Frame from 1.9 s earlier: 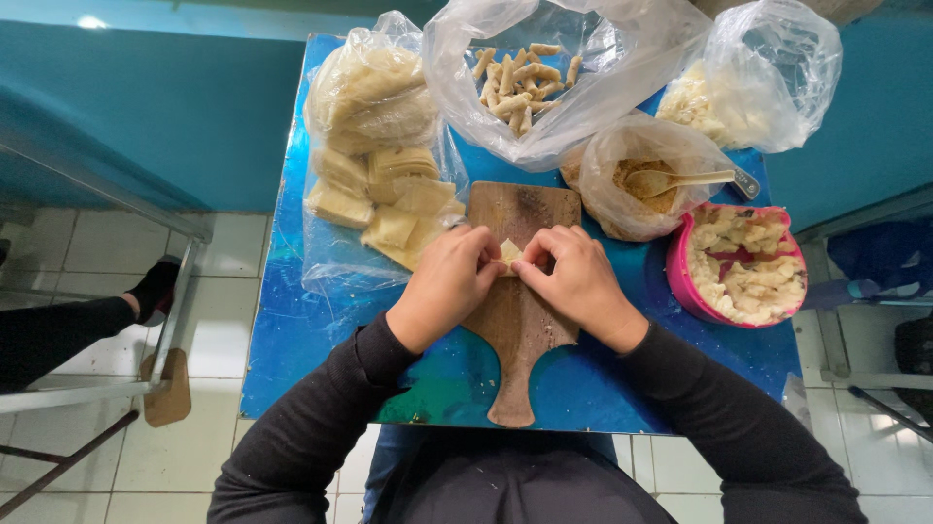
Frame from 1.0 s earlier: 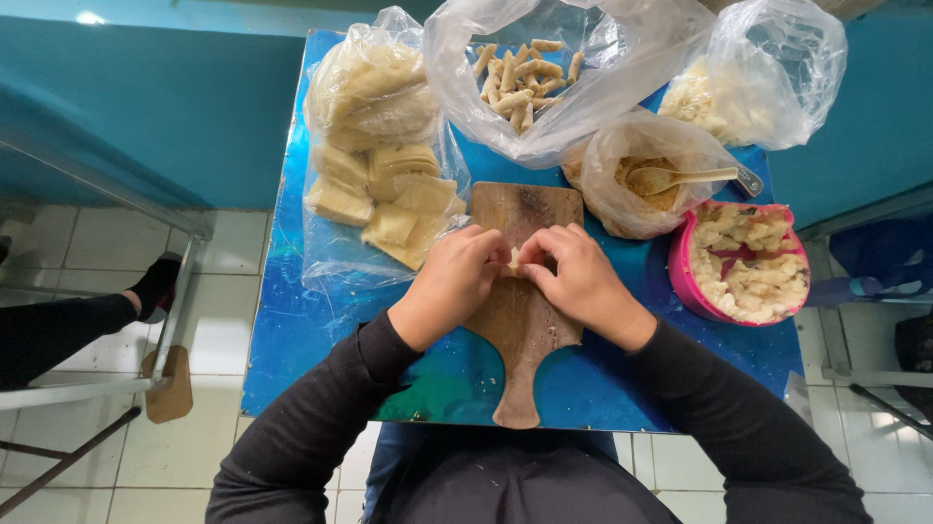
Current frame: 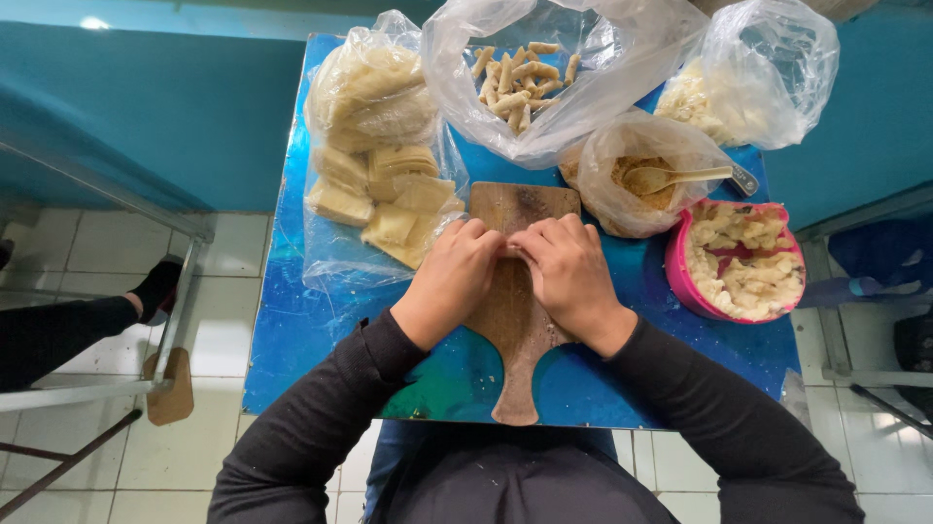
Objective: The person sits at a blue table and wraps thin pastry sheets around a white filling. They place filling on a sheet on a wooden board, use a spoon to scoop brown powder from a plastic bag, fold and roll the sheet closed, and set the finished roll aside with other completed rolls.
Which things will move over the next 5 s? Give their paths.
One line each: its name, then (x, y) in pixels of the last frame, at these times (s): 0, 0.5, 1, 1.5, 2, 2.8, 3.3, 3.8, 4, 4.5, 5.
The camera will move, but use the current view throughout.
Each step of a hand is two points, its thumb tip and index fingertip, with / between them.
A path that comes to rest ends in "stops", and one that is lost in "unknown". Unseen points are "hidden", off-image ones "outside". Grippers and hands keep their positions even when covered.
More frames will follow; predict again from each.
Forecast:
stack of thin pastry sheets: (408, 230) (408, 230) (408, 230) (408, 230) (408, 230) (410, 234) (430, 246) (480, 207) (525, 215) (512, 223) (490, 236)
single thin pastry sheet: hidden hidden hidden hidden hidden hidden hidden hidden hidden (541, 218) (591, 202)
left hand: (495, 254)/(502, 248) (418, 281)/(423, 255) (414, 247)/(412, 239) (403, 248)/(400, 207) (408, 268)/(405, 239) (388, 209)/(381, 205) (412, 235)/(408, 227) (457, 177)/(464, 182) (498, 206)/(503, 210) (490, 220)/(497, 217) (463, 233)/(482, 229)
right hand: (524, 255)/(512, 245) (514, 246)/(515, 236) (553, 115)/(566, 75) (548, 192)/(555, 142) (549, 226)/(552, 177) (538, 243)/(539, 194) (533, 245)/(532, 207) (542, 227)/(549, 216) (526, 238)/(539, 223) (570, 214)/(568, 215) (627, 183)/(619, 183)

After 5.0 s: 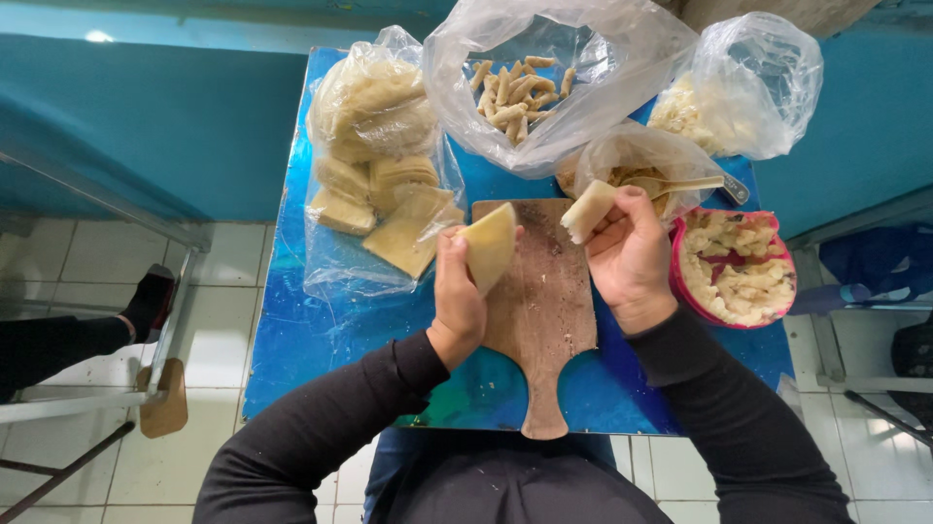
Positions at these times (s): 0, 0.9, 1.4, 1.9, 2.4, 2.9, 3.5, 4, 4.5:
stack of thin pastry sheets: (488, 245) (461, 228) (482, 237) (513, 246) (486, 235) (461, 223) (508, 230) (506, 238) (468, 233)
single thin pastry sheet: (588, 211) (513, 238) (527, 235) (525, 233) (523, 231) (523, 231) hidden hidden hidden
single thin pastry sheet: hidden hidden hidden hidden (557, 221) (519, 252) (501, 239) stops
left hand: (461, 241)/(480, 237) (433, 227)/(444, 218) (450, 228)/(462, 220) (499, 258)/(508, 229) (477, 243)/(471, 216) (454, 233)/(443, 205) (494, 248)/(505, 213) (512, 259)/(509, 212) (464, 240)/(453, 198)
right hand: (622, 193)/(614, 192) (526, 250)/(517, 196) (531, 236)/(530, 202) (521, 259)/(526, 246) (595, 209)/(578, 203) (537, 245)/(540, 240) (513, 261)/(526, 243) (529, 260)/(521, 249) (567, 219)/(559, 225)

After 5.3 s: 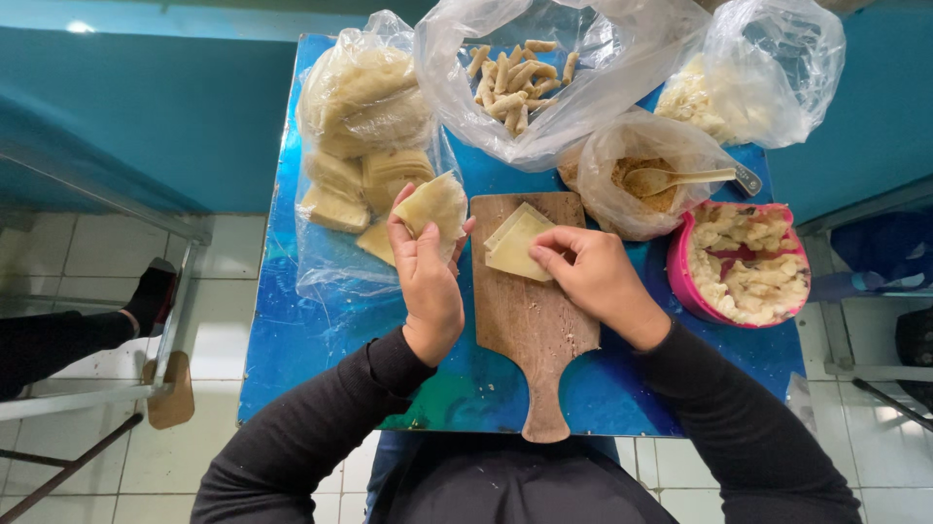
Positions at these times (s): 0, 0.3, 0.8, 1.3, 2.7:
stack of thin pastry sheets: (434, 210) (444, 212) (454, 216) (462, 220) (514, 241)
single thin pastry sheet: (520, 246) (520, 247) (524, 253) (527, 248) (540, 228)
left hand: (430, 226)/(413, 187) (439, 226)/(424, 187) (448, 227)/(435, 188) (457, 229)/(446, 189) (521, 265)/(496, 197)
right hand: (534, 252)/(535, 247) (531, 255)/(531, 251) (544, 249)/(545, 242) (551, 243)/(556, 238) (530, 267)/(526, 256)

